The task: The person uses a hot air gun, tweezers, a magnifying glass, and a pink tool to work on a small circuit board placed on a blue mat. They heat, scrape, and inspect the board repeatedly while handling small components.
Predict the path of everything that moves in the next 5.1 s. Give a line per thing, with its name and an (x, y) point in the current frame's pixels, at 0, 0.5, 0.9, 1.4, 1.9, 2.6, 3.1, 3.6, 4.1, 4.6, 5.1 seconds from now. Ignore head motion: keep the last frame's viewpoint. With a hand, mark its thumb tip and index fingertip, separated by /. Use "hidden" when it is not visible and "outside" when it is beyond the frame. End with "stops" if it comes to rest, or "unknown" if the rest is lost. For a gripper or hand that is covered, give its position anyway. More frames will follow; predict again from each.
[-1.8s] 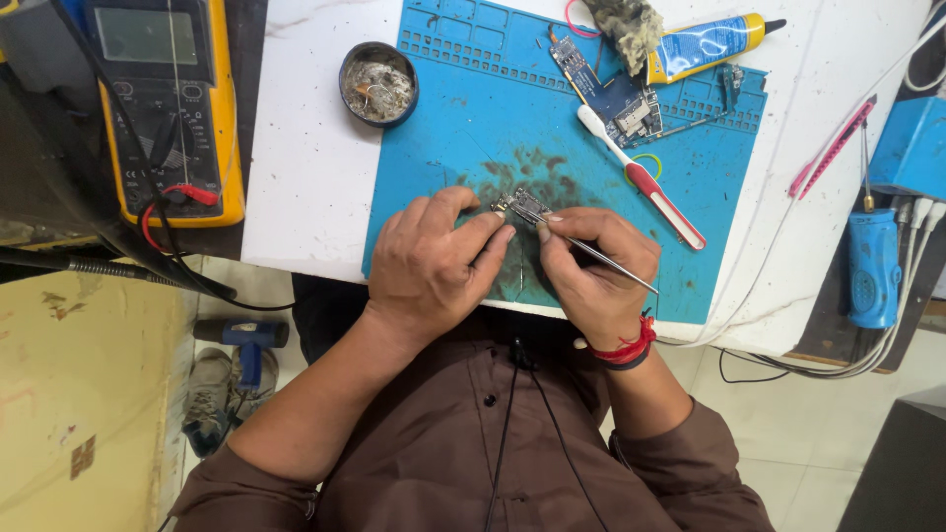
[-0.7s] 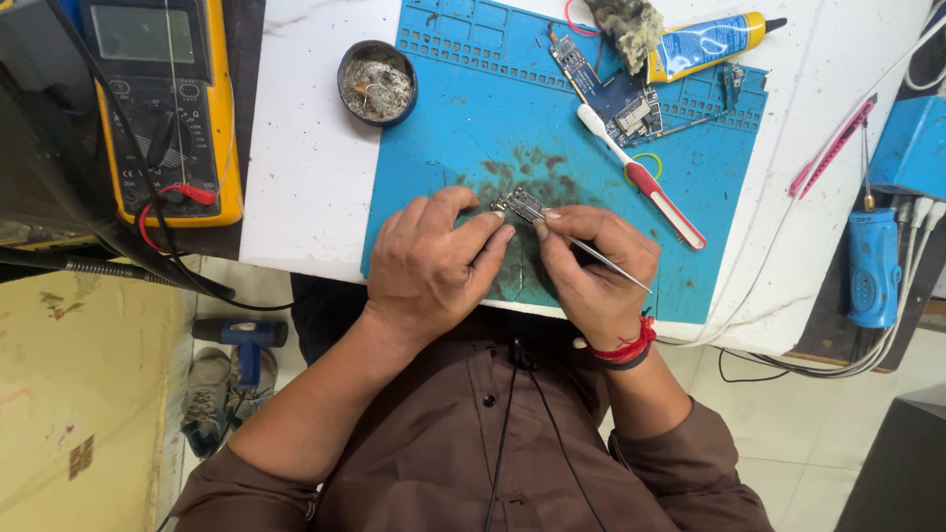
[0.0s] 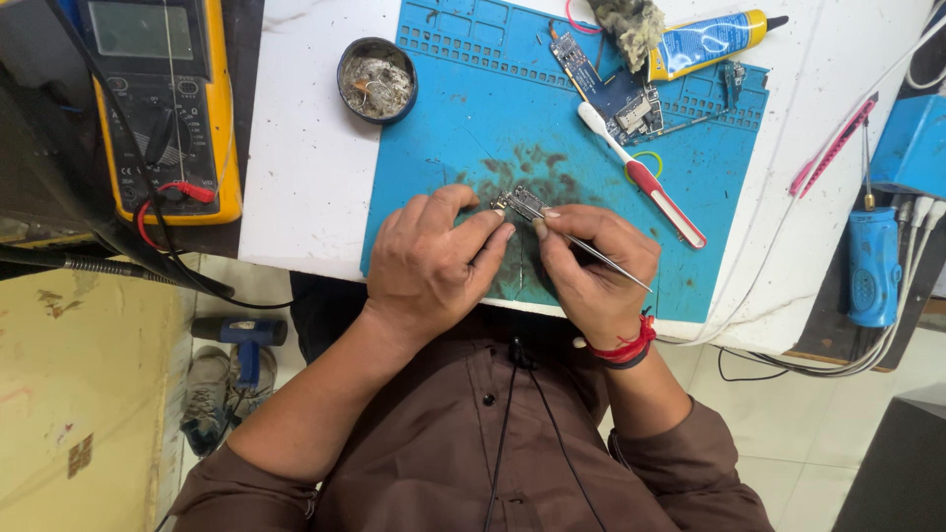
metal tweezers: (591, 250) (592, 250) (605, 255) (597, 253) (610, 238) (594, 242) stops
left hand: (506, 233)/(492, 217) (506, 235)/(492, 218) (506, 236)/(492, 220) (492, 237)/(489, 219) (425, 186)/(397, 191) (512, 244)/(496, 220) stops
right hand: (548, 227)/(554, 215) (548, 228)/(554, 217) (559, 227)/(568, 221) (554, 244)/(565, 236) (578, 220)/(586, 195) (544, 219)/(555, 204) stops

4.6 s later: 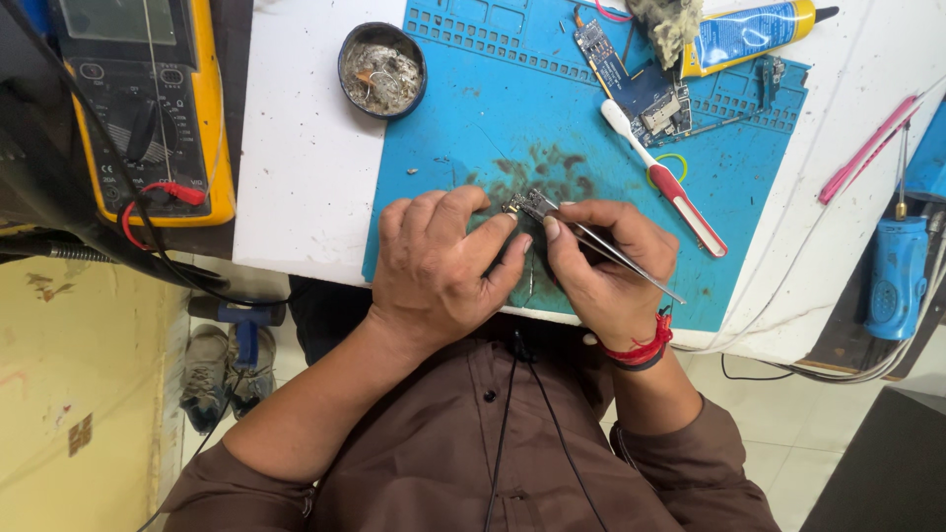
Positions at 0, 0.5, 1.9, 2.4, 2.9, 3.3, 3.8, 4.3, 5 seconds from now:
metal tweezers: (609, 251) (611, 251) hidden (639, 238) (641, 305) (665, 266) (613, 274) stops
small black circuit board: (540, 207) (540, 207) (564, 239) stops
white folding magnifier loupe: hidden hidden hidden (545, 227) (508, 265) (519, 252) (520, 247) stops
left hand: (522, 241)/(504, 218) (522, 240)/(504, 219) (513, 254)/(497, 239) (527, 270)/(495, 208) (507, 271)/(495, 221) (522, 258)/(511, 217) stops
right hand: (555, 221)/(569, 210) (555, 222)/(569, 211) outside (581, 198)/(625, 185) (613, 269)/(624, 228) (616, 229)/(625, 205) (564, 246)/(581, 239) (554, 246)/(574, 239) (554, 243)/(571, 238)

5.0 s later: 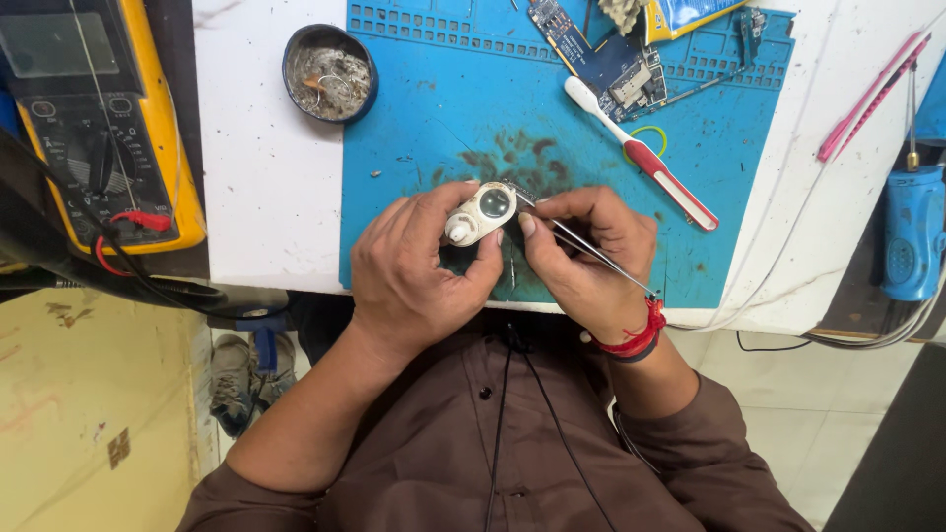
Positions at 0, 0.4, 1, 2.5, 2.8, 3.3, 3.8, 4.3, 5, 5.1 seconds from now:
metal tweezers: (585, 245) (587, 247) (588, 247) (592, 244) (604, 240) (586, 312) (770, 148) (730, 150) stops
white folding magnifier loupe: (480, 214) (481, 215) (481, 216) (480, 216) (424, 218) (296, 177) stops
pink utility knife: (872, 98) (872, 98) (872, 98) (872, 98) (872, 98) (872, 98) (872, 98) outside (601, 319) (593, 324)
left hand: (492, 230)/(473, 189) (493, 233)/(473, 190) (493, 233)/(474, 192) (491, 232)/(471, 190) (435, 231)/(401, 184) (447, 276)/(429, 226) (514, 312)/(483, 309) (495, 342)/(486, 289) (506, 294)/(494, 293) (504, 291)/(482, 294)
right hand: (530, 217)/(546, 210) (531, 217)/(547, 210) (531, 218)/(547, 211) (537, 213)/(555, 207) (548, 207)/(569, 193) (529, 287)/(531, 270) (725, 180)/(740, 170) (882, 125)/(898, 127) (622, 316)/(636, 305) (610, 321)/(626, 304)

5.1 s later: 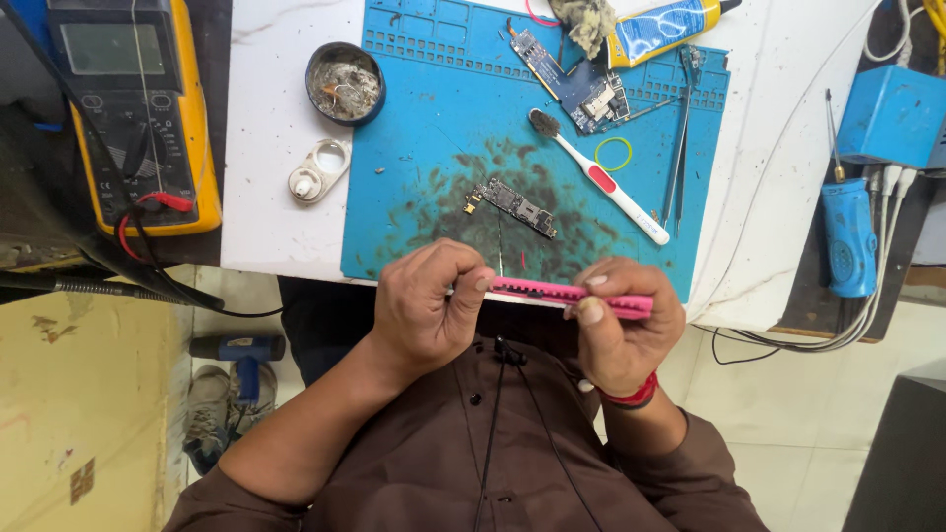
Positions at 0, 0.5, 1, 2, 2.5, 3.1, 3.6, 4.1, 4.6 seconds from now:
small black circuit board: (519, 208) (519, 208) (519, 208) (494, 200) stops
pink utility knife: (569, 296) (613, 282) (575, 220) (549, 234) stops
left hand: (493, 268)/(475, 276) (450, 233)/(435, 250) (483, 237)/(468, 223) stops
right hand: (585, 296)/(597, 281) (572, 259)/(571, 235) (550, 202)/(553, 182) (517, 223)/(523, 207) stops

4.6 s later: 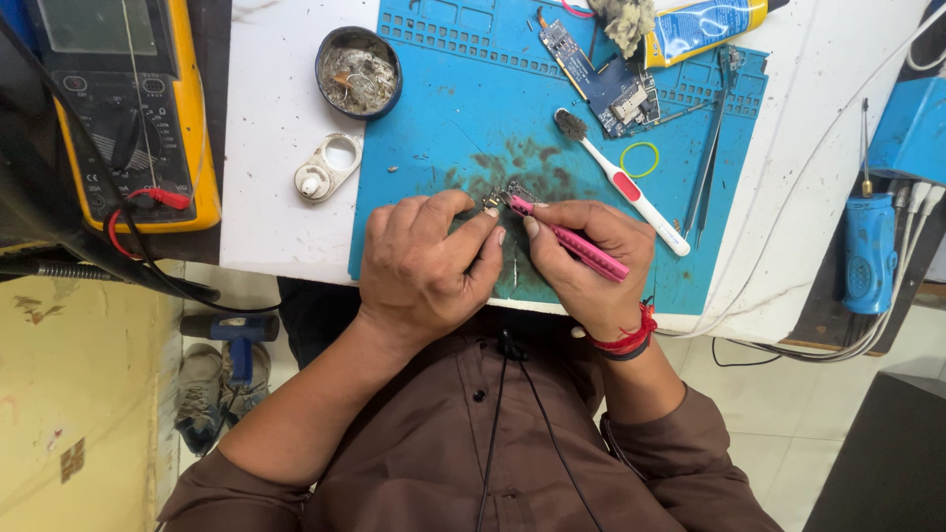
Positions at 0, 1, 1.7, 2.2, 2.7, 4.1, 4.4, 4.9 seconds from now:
metal tweezers: (707, 166) (707, 166) (707, 166) (707, 166) (707, 166) (464, 57) (438, 82) (483, 70)
small black circuit board: (514, 197) (511, 196) (512, 197) (513, 197) (536, 212) hidden hidden hidden
pink utility knife: (569, 238) (568, 236) (567, 236) (568, 237) (624, 239) (761, 161) stops
left hand: (494, 233)/(487, 218) (494, 233)/(487, 218) (494, 233)/(487, 218) (495, 234)/(488, 219) (496, 235)/(491, 220) (377, 124)/(254, 28) (372, 120)/(266, 30) (380, 125)/(270, 31)
right hand: (535, 222)/(541, 207) (536, 223)/(541, 206) (535, 222)/(542, 206) (534, 222)/(541, 207) (604, 211)/(618, 201) (404, 67)/(413, 46) (395, 91)/(401, 72) (445, 78)/(450, 54)

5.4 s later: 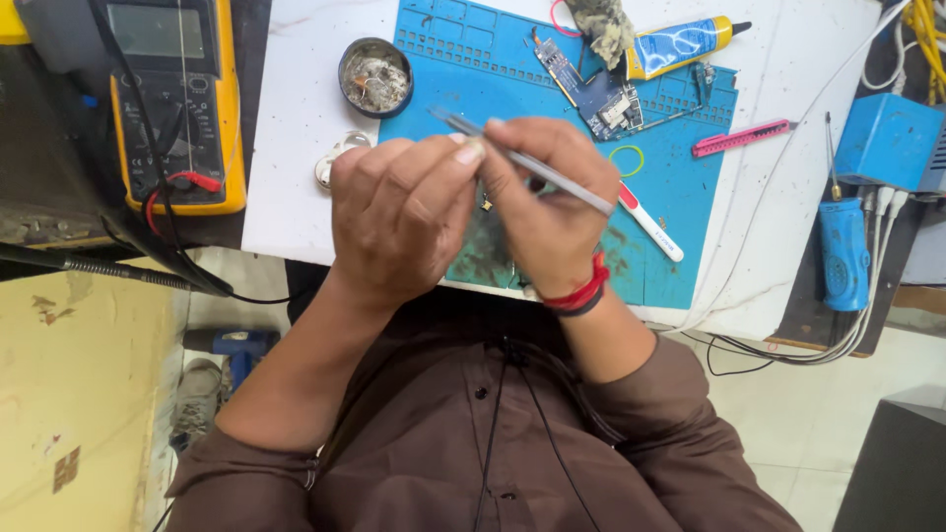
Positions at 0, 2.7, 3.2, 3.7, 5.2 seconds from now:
metal tweezers: (529, 163) (188, 270) (420, 199) (446, 194) (446, 198)
soldering iron with dark handle: hidden hidden (652, 250) (585, 276) (587, 275)
left hand: (460, 165)/(458, 150) (308, 238)/(259, 228) (487, 202)/(472, 191) (502, 191)/(485, 193) (499, 194)/(482, 198)

